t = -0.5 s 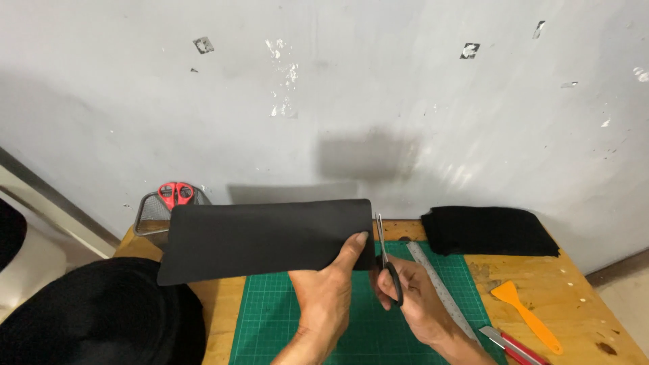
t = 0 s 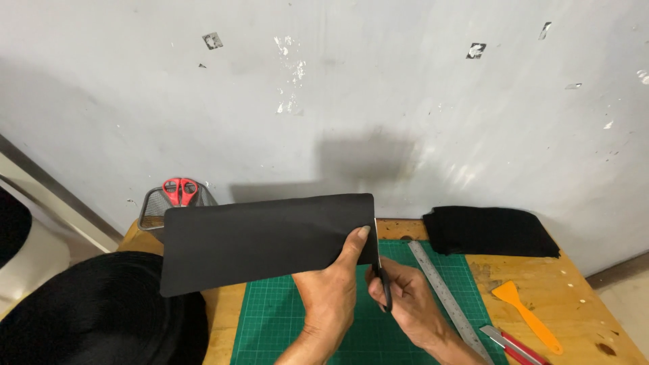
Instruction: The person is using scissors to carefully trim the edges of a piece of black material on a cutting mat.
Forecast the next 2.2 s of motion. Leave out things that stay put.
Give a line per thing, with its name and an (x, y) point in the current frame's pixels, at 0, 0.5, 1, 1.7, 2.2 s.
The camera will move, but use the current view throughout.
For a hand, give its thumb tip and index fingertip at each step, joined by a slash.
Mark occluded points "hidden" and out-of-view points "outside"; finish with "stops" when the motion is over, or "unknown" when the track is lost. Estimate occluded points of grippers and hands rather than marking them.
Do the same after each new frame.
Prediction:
flat black rectangular sheet: (268, 240) (271, 237) (286, 240) (262, 244) (264, 241)
right hand: (370, 277)/(371, 294) (378, 281)/(370, 291) (382, 268)/(382, 290) (373, 285)/(386, 306) (372, 279)/(380, 295)

